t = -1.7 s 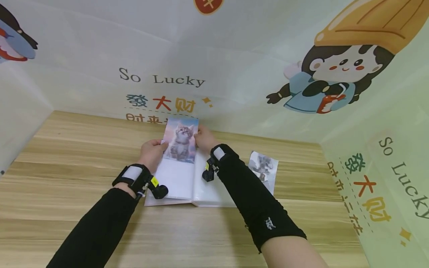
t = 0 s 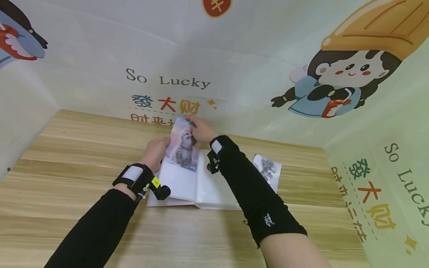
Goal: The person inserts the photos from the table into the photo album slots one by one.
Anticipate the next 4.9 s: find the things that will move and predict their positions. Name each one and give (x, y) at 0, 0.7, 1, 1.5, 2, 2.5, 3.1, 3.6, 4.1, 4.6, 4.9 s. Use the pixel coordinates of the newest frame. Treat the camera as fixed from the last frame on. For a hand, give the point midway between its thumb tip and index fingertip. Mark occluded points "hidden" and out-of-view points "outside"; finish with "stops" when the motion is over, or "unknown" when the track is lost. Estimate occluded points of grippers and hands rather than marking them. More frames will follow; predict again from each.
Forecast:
kitten photo with pink and blue background: (182, 145) (181, 168) (182, 173) (181, 174) (178, 174) stops
gray kitten photo with pink flowers: (267, 174) (267, 174) (267, 174) (267, 174) (267, 174) (267, 174) (267, 174) (264, 178) (265, 178) (260, 166) (250, 136)
left hand: (169, 136) (166, 137) (168, 138) (167, 147) (160, 151) (161, 146) (197, 155) unknown
right hand: (184, 123) (173, 140) (173, 146) (182, 155) (202, 180) (208, 182) (240, 154) (268, 166) (263, 170) (258, 151) (249, 127)

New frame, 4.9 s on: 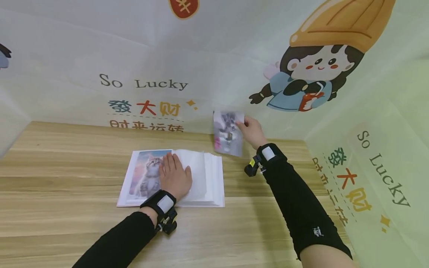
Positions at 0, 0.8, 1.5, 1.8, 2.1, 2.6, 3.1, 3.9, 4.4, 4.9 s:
gray kitten photo with pink flowers: (229, 133) (194, 130) (193, 139) (194, 137) (194, 140) (193, 149) (192, 154) (188, 170) (191, 178) (191, 181)
right hand: (231, 126) (205, 130) (200, 134) (202, 133) (201, 135) (197, 143) (196, 130) (185, 148) (186, 155) (186, 160)

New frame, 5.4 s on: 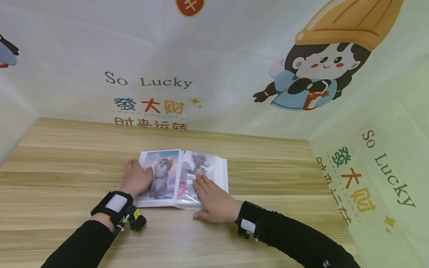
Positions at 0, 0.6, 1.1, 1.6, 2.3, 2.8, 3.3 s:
white photo album: (180, 179) (183, 175) (185, 172) (186, 172) (189, 164) (205, 163) (206, 164)
kitten photo with pink and blue background: (160, 175) (160, 175) (160, 175) (160, 175) (176, 159) hidden hidden
left hand: (144, 162) (146, 164) (149, 163) (147, 161) (158, 143) (189, 158) (185, 162)
right hand: (190, 192) (197, 183) (191, 180) (171, 179) (175, 169) (204, 139) (214, 152)

